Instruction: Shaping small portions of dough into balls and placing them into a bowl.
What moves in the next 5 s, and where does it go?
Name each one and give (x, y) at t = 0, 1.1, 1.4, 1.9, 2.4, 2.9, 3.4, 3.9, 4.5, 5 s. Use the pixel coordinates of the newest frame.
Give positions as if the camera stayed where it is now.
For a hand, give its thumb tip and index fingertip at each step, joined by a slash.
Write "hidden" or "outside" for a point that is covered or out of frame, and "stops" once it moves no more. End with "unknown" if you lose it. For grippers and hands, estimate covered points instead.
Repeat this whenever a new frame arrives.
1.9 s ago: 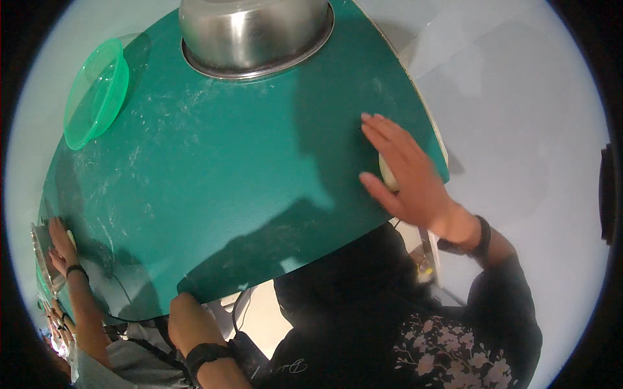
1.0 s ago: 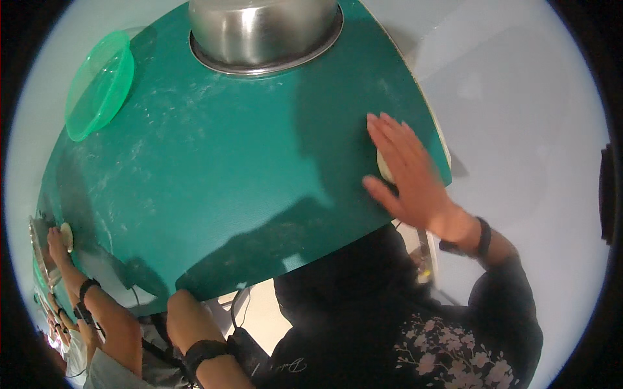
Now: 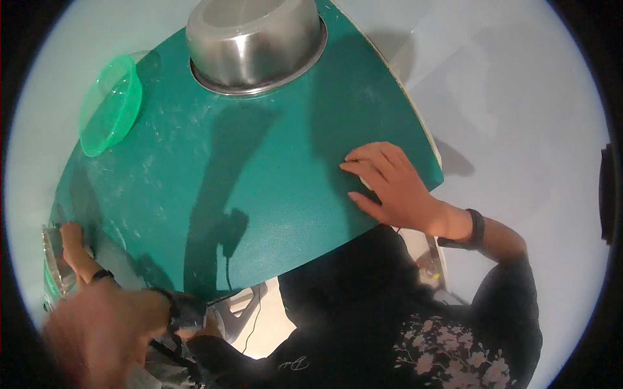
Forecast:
pale dough ball: (370, 178) (415, 151) (401, 140) (397, 148) (339, 177) (342, 171) (342, 171) (342, 171) (354, 203) (344, 165)
left hand: (67, 220)/(72, 217) (258, 112)/(257, 118) stops
right hand: (358, 195)/(349, 164) (393, 142)/(392, 134) (383, 140)/(376, 131) (378, 147)/(379, 139) (330, 188)/(320, 173) outside outside (331, 176)/(330, 134) (346, 225)/(334, 188) (334, 191)/(331, 153)

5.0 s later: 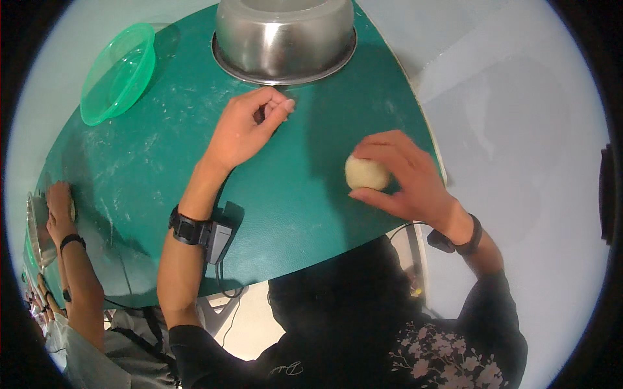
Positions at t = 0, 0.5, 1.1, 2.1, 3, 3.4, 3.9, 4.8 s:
pale dough ball: (367, 173) (385, 164) (393, 162) (361, 161) (389, 170) (311, 163) (308, 173) (311, 207)
left hand: (291, 105)/(284, 110) (290, 105)/(284, 110) (291, 105)/(285, 110) (290, 104)/(285, 110) (290, 106)/(284, 112) (290, 107)/(285, 111) (303, 146)/(300, 129) (320, 228)/(326, 178)
right hand: (353, 197)/(360, 159) (389, 182)/(390, 146) (386, 182)/(389, 146) (365, 181)/(363, 144) (390, 185)/(387, 149) (326, 175)/(309, 127) (349, 33)/(336, 33) (316, 51)/(306, 56)

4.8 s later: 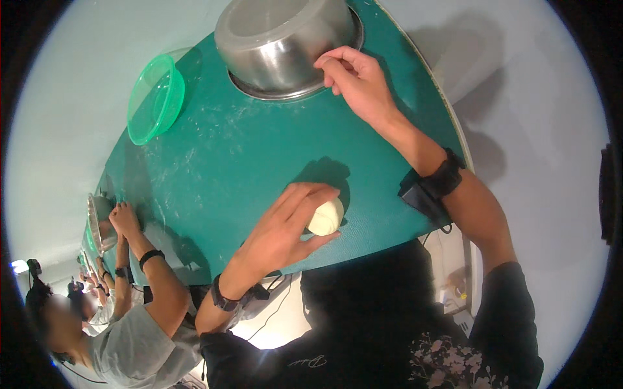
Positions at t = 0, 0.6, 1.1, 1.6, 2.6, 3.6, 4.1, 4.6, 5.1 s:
pale dough ball: (325, 216) (313, 204) (307, 205) (302, 204) (303, 203) (323, 197) (327, 230) (326, 214) (312, 207)
left hand: (333, 235)/(335, 191) (324, 223)/(322, 176) (318, 226)/(313, 177) (310, 224)/(305, 181) (310, 221)/(305, 183) (336, 213)/(330, 170) (335, 248)/(335, 210) (339, 233)/(334, 196) (312, 230)/(304, 189)
right hand: (320, 59)/(314, 65) (317, 63)/(312, 67) (315, 66)/(312, 70) (313, 71)/(312, 76) (312, 75)/(309, 79) (311, 78)/(309, 81) stops

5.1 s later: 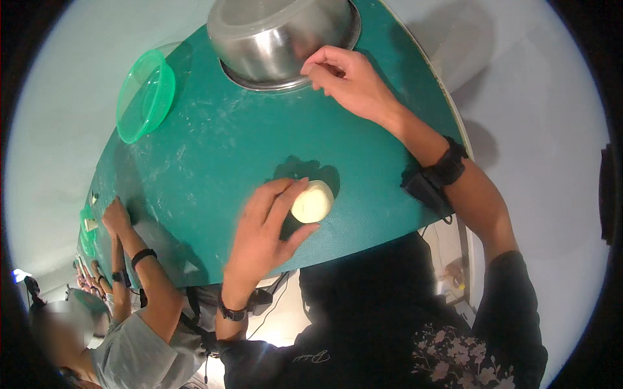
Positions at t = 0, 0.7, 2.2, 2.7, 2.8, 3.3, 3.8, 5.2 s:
pale dough ball: (311, 201) (306, 201) (283, 231) (286, 234) (287, 234) (289, 237) hidden (292, 22)
large stainless steel bowl: (283, 34) (283, 34) (283, 34) (283, 34) (283, 34) (283, 34) (283, 34) (341, 1)
left hand: (312, 226)/(303, 183) (316, 215)/(306, 180) (299, 224)/(307, 208) (363, 213)/(365, 162) (348, 196)/(344, 139) (306, 237)/(299, 215) (335, 238)/(330, 201) (314, 26)/(300, 7)
right hand: (306, 70)/(304, 73) (306, 70)/(304, 73) (303, 71)/(302, 74) (305, 71)/(303, 75) (309, 70)/(307, 74) (303, 72)/(305, 75) (306, 71)/(304, 74) (334, 30)/(355, 23)

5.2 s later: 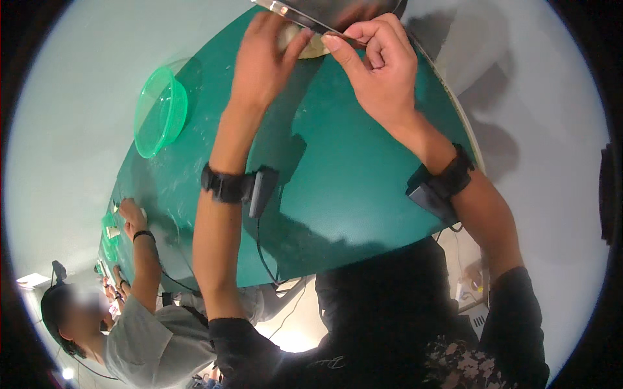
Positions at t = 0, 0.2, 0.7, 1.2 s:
large stainless steel bowl: (331, 12) (306, 12) (290, 13) (287, 15)
left hand: (310, 39)/(295, 21) (335, 56)/(332, 28) (323, 55)/(319, 31) (320, 74)/(303, 36)
right hand: (326, 43)/(346, 34) (319, 48)/(339, 38) (313, 54)/(336, 43) (313, 55)/(336, 42)

